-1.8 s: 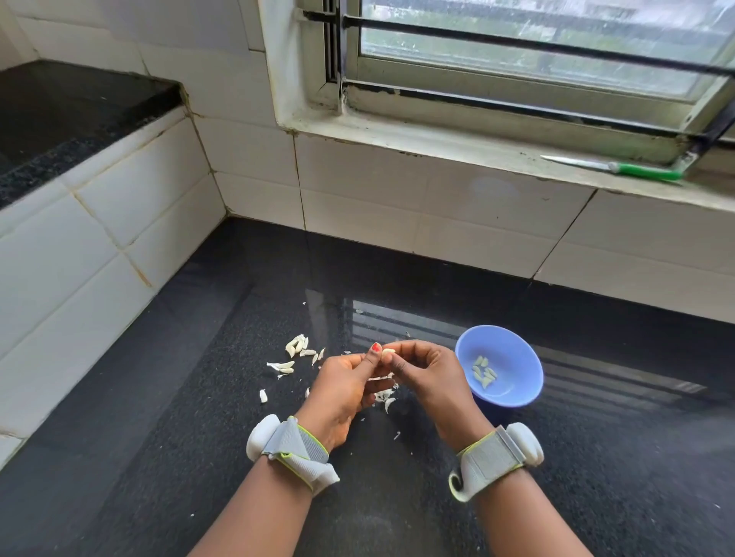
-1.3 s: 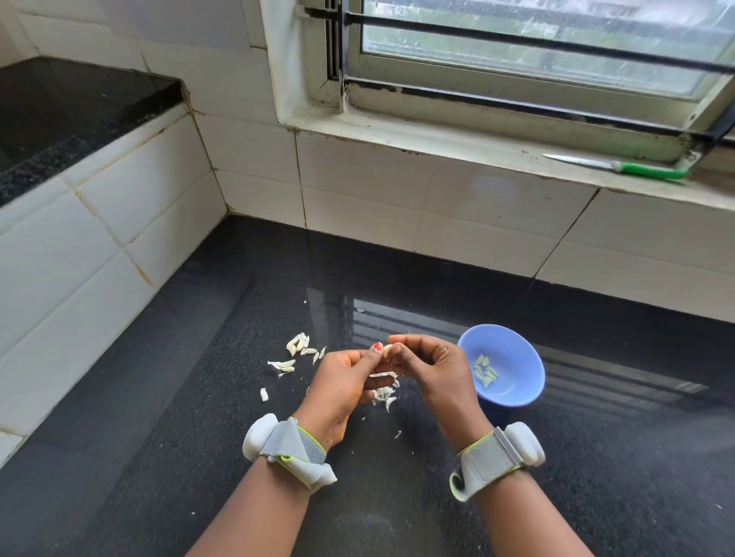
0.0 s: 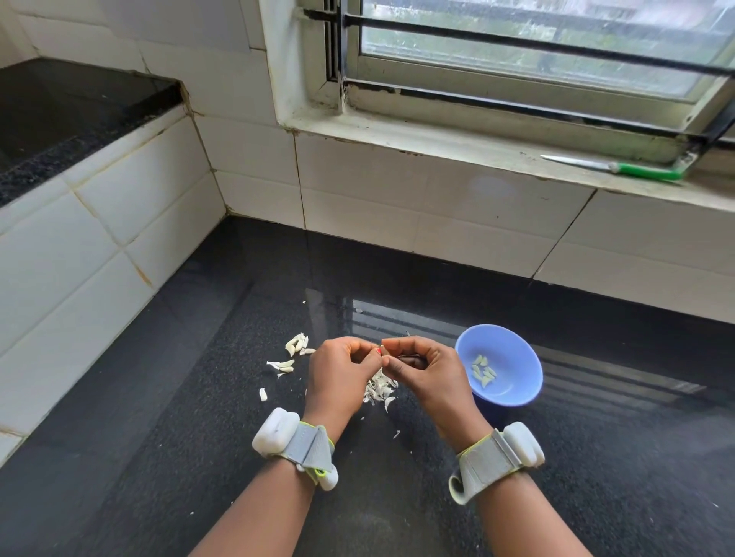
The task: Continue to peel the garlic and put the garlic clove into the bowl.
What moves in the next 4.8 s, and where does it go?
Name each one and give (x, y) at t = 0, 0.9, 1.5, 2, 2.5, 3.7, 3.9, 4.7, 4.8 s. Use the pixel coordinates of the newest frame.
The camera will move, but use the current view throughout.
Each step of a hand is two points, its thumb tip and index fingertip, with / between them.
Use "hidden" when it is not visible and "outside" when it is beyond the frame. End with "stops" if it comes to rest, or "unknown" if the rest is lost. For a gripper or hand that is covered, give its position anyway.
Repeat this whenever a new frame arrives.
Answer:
left hand: (380, 351)/(381, 352) (391, 353)/(395, 339) (384, 344)/(388, 342) (387, 345)/(388, 342) (378, 343)/(379, 345) (385, 347)/(387, 347) (382, 346)/(385, 349) (389, 349)/(390, 345) (388, 350)/(390, 346)
right hand: (380, 362)/(382, 344) (401, 346)/(389, 345) (393, 352)/(386, 344) (390, 352)/(387, 345) (392, 349)/(387, 343) (400, 346)/(391, 340) (400, 349)/(390, 341) (394, 350)/(403, 336) (395, 350)/(402, 336)

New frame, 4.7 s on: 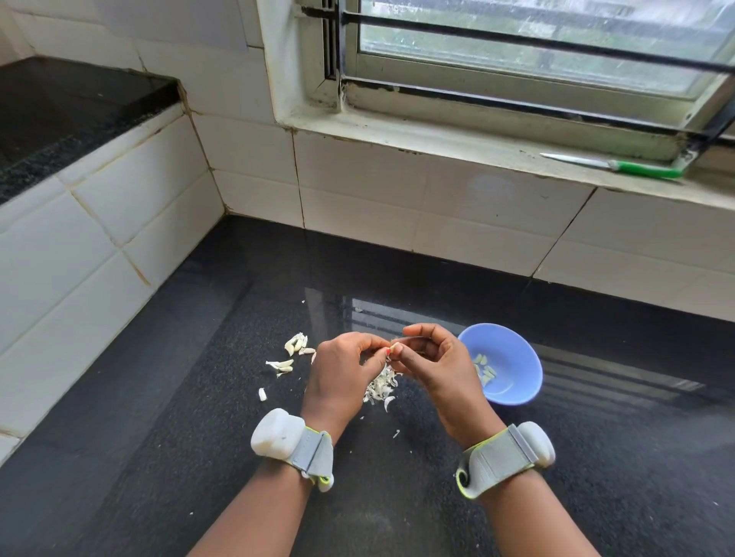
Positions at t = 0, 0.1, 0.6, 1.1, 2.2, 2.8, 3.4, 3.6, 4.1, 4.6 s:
small garlic clove: (393, 348) (393, 348) (392, 348) (395, 349) (382, 348) (395, 345) (392, 340) (393, 340) (388, 342) (457, 328)
left hand: (388, 348)/(390, 344) (387, 350)/(390, 345) (383, 347)/(384, 346) (377, 343)/(380, 343) (384, 352)/(380, 341) (359, 338)/(370, 329) (378, 342)/(385, 343) (389, 341)/(389, 337) (381, 340)/(384, 344) (368, 351)/(383, 362)
right hand: (394, 350)/(402, 335) (394, 349)/(402, 335) (394, 353)/(390, 340) (396, 350)/(402, 338) (391, 350)/(383, 347) (402, 345)/(393, 339) (402, 338)/(392, 339) (400, 338)/(392, 339) (395, 340)/(390, 341) (461, 327)/(460, 327)

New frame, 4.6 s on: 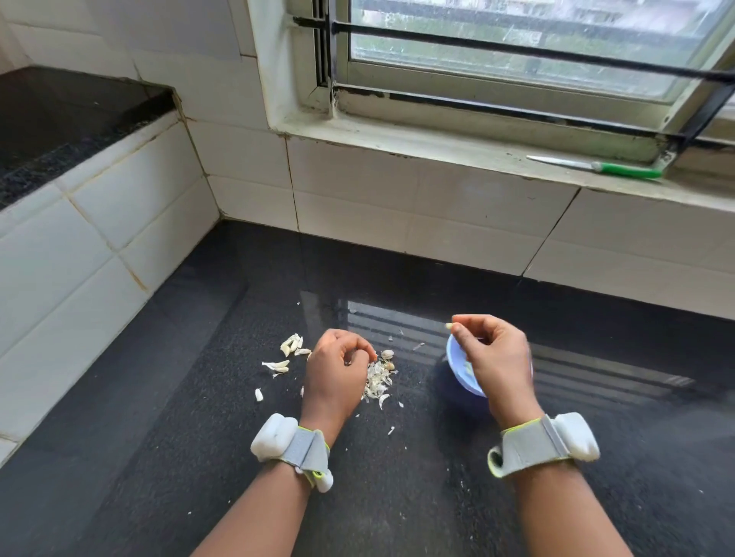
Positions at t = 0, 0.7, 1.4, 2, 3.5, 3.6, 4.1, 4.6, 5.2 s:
slender garlic clove: hidden hidden hidden (310, 327) (351, 342) (351, 343) (351, 343) (340, 339) (352, 342)
left hand: (363, 350)/(377, 361) (307, 358)/(311, 356) (242, 343)/(249, 341) (309, 334)/(314, 326) (351, 348)/(351, 335) (348, 349)/(350, 336) (351, 347)/(354, 332) (340, 339)/(343, 333) (353, 340)/(362, 336)
right hand: (453, 326)/(452, 325) (387, 336)/(376, 333) (274, 343)/(276, 343) (312, 326)/(306, 320) (353, 342)/(348, 350) (351, 341)/(347, 350) (352, 342)/(353, 350) (367, 346)/(358, 356) (361, 341)/(363, 336)

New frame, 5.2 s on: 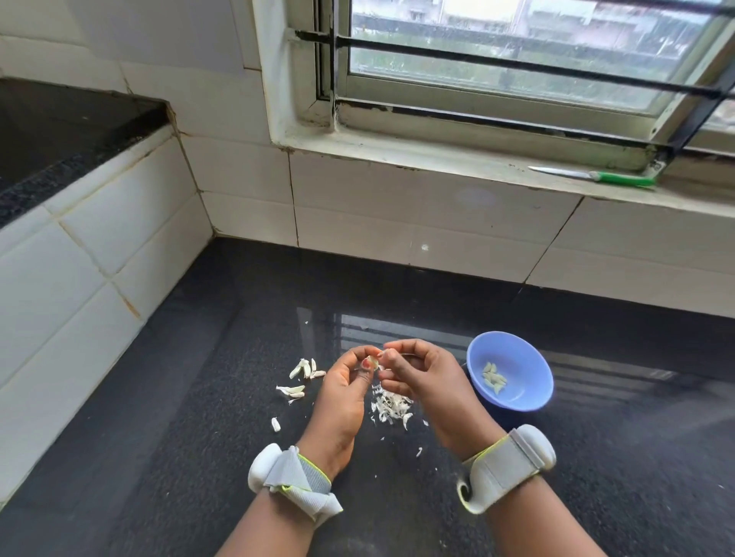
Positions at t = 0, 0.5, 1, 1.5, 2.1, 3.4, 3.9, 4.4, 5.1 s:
slender garlic clove: (374, 361) (388, 358) (395, 364) (394, 369) (397, 365) (400, 368) (398, 370) (411, 359) (403, 364)
left hand: (375, 359)/(385, 355) (375, 364)/(383, 354) (391, 366)/(393, 367) (393, 370)/(394, 371) (384, 367)/(386, 368) (396, 368)/(397, 371) (392, 370)/(394, 374) (386, 370)/(391, 373) (403, 362)/(403, 357)
right hand: (385, 359)/(386, 354) (384, 363)/(385, 352) (388, 369)/(392, 363) (390, 377)/(390, 365) (405, 365)/(400, 354) (399, 371)/(399, 360) (400, 372)/(396, 362) (411, 359)/(404, 353) (406, 370)/(395, 359)

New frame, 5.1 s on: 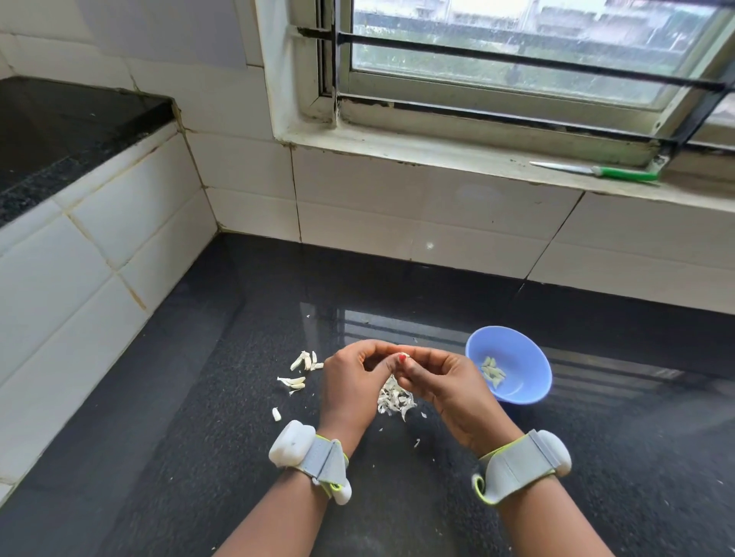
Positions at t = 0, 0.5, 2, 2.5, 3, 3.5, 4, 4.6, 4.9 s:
right hand: (404, 362)/(393, 351) (400, 365)/(402, 361) (401, 362)/(405, 363) (393, 356)/(392, 352) (405, 353)/(396, 345) (416, 354)/(412, 344) (407, 353)/(408, 348) stops

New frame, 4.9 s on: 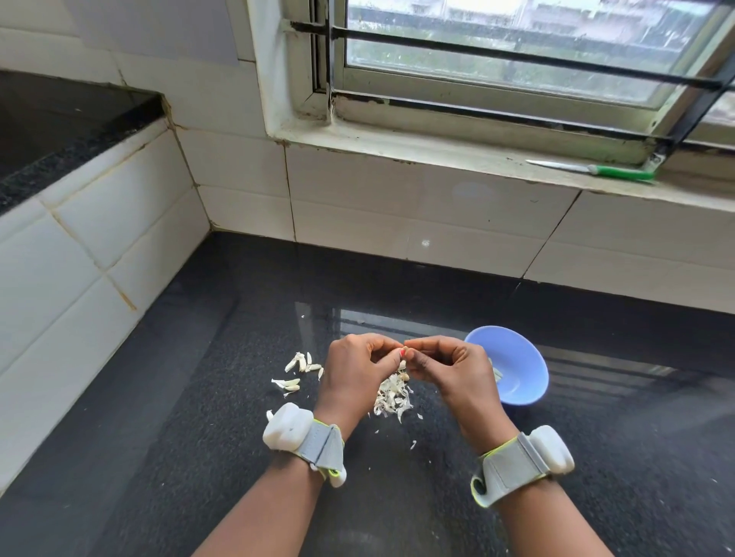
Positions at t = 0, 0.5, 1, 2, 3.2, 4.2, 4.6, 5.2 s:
left hand: (404, 348)/(403, 347) (399, 350)/(398, 353) (399, 349)/(395, 354) (384, 347)/(386, 353) (395, 343)/(390, 355) (396, 352)/(400, 349) (393, 350)/(397, 347) (390, 346)/(391, 344)
right hand: (403, 355)/(404, 346) (401, 355)/(398, 346) (402, 353)/(397, 344) (413, 349)/(406, 338) (414, 345)/(409, 335) (405, 354)/(398, 344) (402, 353)/(394, 340) (394, 349)/(393, 340)

